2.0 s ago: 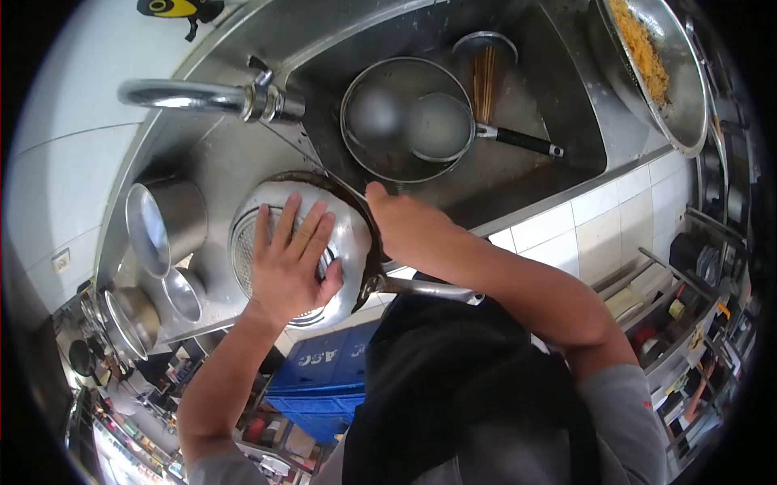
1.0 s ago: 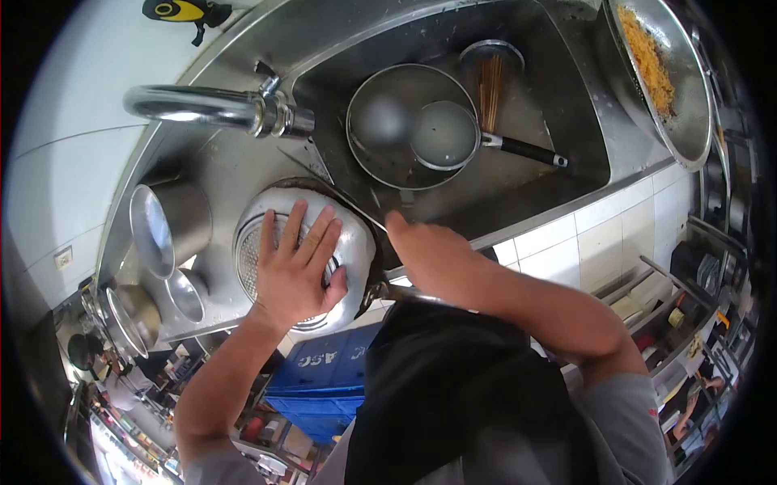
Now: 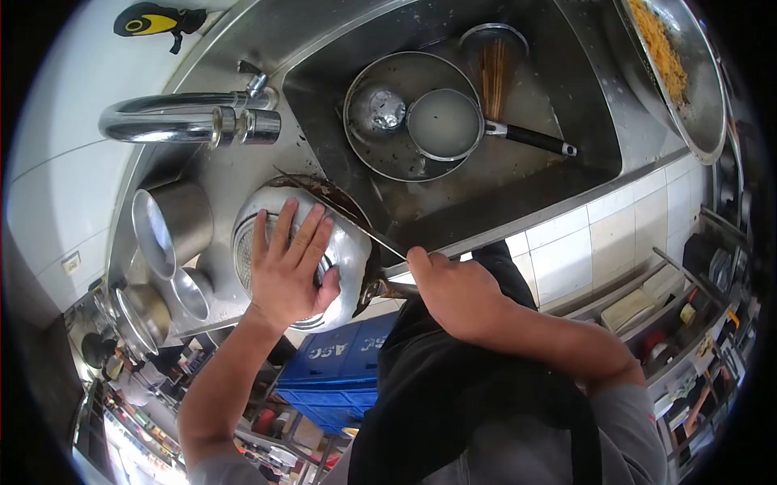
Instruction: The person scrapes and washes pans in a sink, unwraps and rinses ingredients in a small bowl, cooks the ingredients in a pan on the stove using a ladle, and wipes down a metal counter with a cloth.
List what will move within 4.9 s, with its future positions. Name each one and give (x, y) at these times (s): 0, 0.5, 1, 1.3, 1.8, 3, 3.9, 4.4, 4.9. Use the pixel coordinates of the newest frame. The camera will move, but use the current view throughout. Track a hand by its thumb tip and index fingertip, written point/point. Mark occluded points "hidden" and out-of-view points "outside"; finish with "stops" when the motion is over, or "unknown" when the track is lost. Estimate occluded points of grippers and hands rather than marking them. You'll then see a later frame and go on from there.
steel frying pan with burnt rim: (303, 252) (302, 260) (300, 254) (304, 259) (319, 249) (308, 230) stops
long knife with yellow handle: (379, 241) (350, 198) (416, 215) (411, 217) (435, 195) (354, 190) (344, 177) (356, 189) (345, 175)
left hand: (330, 266)/(327, 223) (328, 270)/(323, 228) (250, 302)/(254, 297) (266, 319)/(284, 293) (235, 248)/(240, 240) (347, 251)/(306, 192) stops
right hand: (431, 281)/(429, 266) (400, 237)/(395, 218) (443, 256)/(446, 230) (435, 256)/(438, 231) (470, 231)/(464, 205) (403, 206)/(401, 194) (391, 199)/(382, 182) (410, 220)/(394, 197) (391, 203)/(379, 186)

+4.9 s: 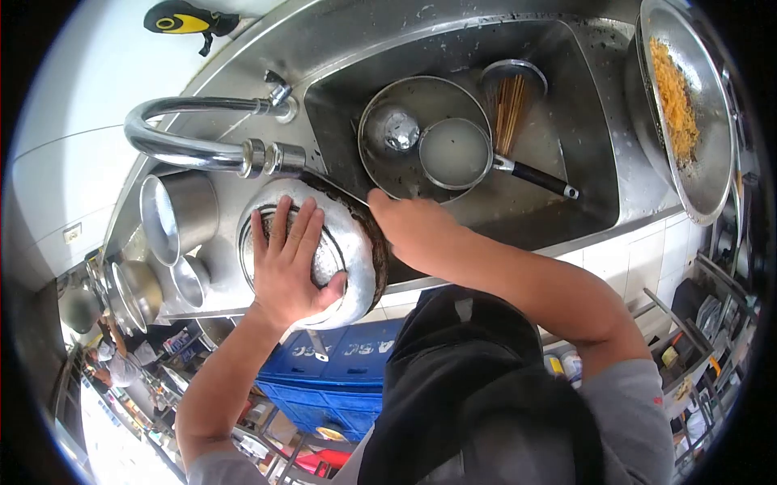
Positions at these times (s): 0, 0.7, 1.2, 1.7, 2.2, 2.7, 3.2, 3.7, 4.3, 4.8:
steel frying pan with burnt rim: (312, 251) (312, 254) (332, 253) (328, 259) (311, 256) (306, 254) (306, 248) stops
long knife with yellow handle: (354, 198) (366, 191) (423, 232) (393, 252) (363, 228) (346, 209) (345, 204) (366, 222) (366, 218) (376, 228)
left hand: (344, 271)/(317, 213) (342, 272)/(314, 213) (350, 267)/(337, 219) (354, 285)/(351, 237) (339, 283)/(337, 242) (338, 283)/(336, 241) (336, 279)/(335, 238) stops
right hand: (394, 230)/(385, 213) (409, 226)/(404, 205) (443, 274)/(438, 241) (433, 301)/(430, 284) (405, 276)/(403, 262) (384, 253)/(383, 236) (383, 242)/(381, 223) (412, 265)/(406, 243) (405, 257)/(400, 236) (422, 271)/(416, 250)

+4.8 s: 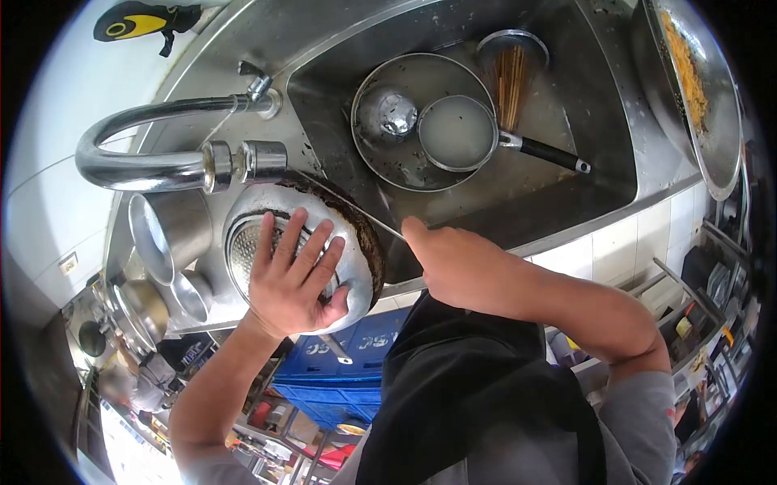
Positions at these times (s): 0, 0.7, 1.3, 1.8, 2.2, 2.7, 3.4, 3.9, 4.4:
steel frying pan with burnt rim: (303, 255) (303, 251) (303, 251) (300, 250) (300, 252) (304, 258) (311, 261) (345, 283) (326, 263)
long knife with yellow handle: (381, 224) (369, 249) (355, 231) (361, 244) (341, 209) (427, 219) (449, 211) (439, 213) (473, 184)
left hand: (342, 282)/(337, 241) (343, 283)/(336, 237) (342, 283)/(338, 236) (338, 279)/(331, 234) (340, 279)/(331, 236) (344, 266)/(339, 218) (259, 265)/(235, 251) (329, 285)/(291, 246) (354, 272)/(304, 232)
right hand: (437, 268)/(429, 245) (421, 284)/(414, 267) (413, 272)/(403, 251) (413, 275)/(407, 257) (392, 247)/(381, 226) (447, 263)/(441, 217) (456, 252)/(453, 212) (449, 248)/(441, 220) (484, 221)/(476, 196)

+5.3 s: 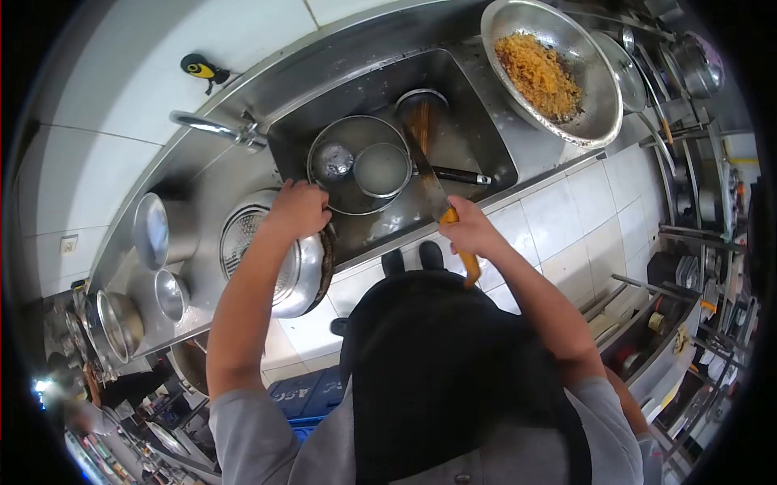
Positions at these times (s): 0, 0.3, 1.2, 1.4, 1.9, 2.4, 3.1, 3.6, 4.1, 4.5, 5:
long knife with yellow handle: (438, 199) (384, 185) (323, 205) (345, 203) (467, 229) (534, 308) (550, 279) (538, 191) hidden hidden hidden
left hand: (328, 213)/(320, 206) (254, 168)/(253, 162) (302, 208)/(303, 187) (284, 186)/(291, 172) (217, 134)/(234, 128) (255, 182)/(250, 181) (372, 243)/(354, 207) (497, 208)/(501, 182) (495, 204)/(503, 180) (479, 212)/(485, 191) (477, 215)/(479, 193)
right hand: (443, 228)/(444, 212) (428, 212)/(416, 193) (364, 229)/(356, 206) (379, 222)/(371, 201) (484, 265)/(476, 256) (551, 339)/(547, 335) (555, 295)/(552, 295) (542, 191)/(534, 194) (472, 111)/(465, 112) (467, 116)/(461, 118) (466, 120)/(461, 123)

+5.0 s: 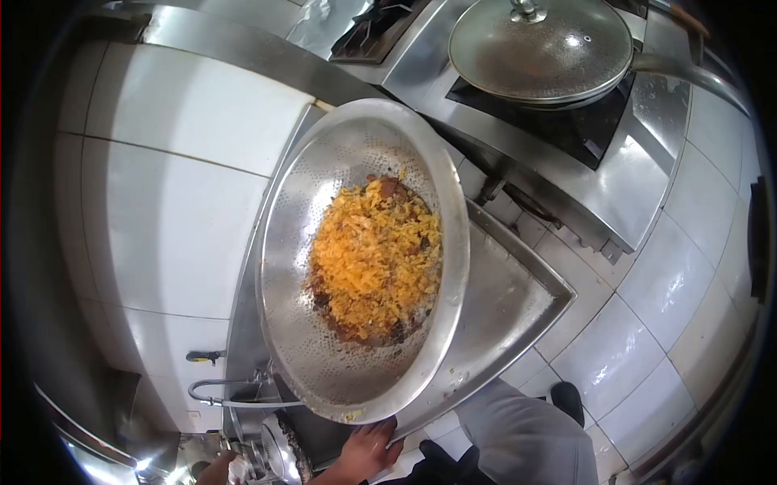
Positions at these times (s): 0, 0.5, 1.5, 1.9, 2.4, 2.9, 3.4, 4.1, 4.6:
steel frying pan with burnt rim: (284, 449) (284, 449) (284, 449) (284, 449) (283, 453) (290, 430) (275, 427) (293, 411) (287, 401)
left hand: (394, 445)/(389, 425) (399, 446)/(395, 420) (402, 437)/(397, 424) (370, 467)/(358, 450) (269, 470)/(284, 477) (255, 447)/(274, 446) (248, 417)/(269, 424) (304, 467)/(299, 460) (282, 446)/(288, 454)
right hand: (414, 309)/(417, 311) (417, 319)/(422, 321) (444, 343)/(451, 339) (432, 467)/(439, 472) (286, 428)/(296, 433) (303, 396)/(302, 402) (248, 394)/(256, 388) (288, 374)/(288, 363) (291, 352)/(289, 337)

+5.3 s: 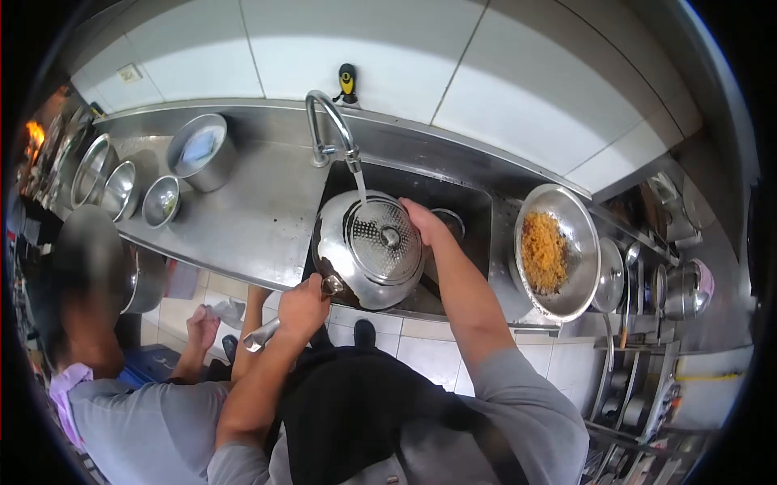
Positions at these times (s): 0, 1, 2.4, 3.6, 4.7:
steel frying pan with burnt rim: (369, 249) (345, 240) (288, 243) (251, 283) (286, 251)
left hand: (326, 298)/(316, 286) (336, 310)/(336, 304) (215, 242)/(241, 228) (211, 275)/(232, 257) (324, 308)/(294, 307)
right hand: (400, 200)/(390, 211) (380, 175)/(368, 177) (334, 198)/(325, 212) (291, 278)/(312, 290) (355, 172)/(357, 177)

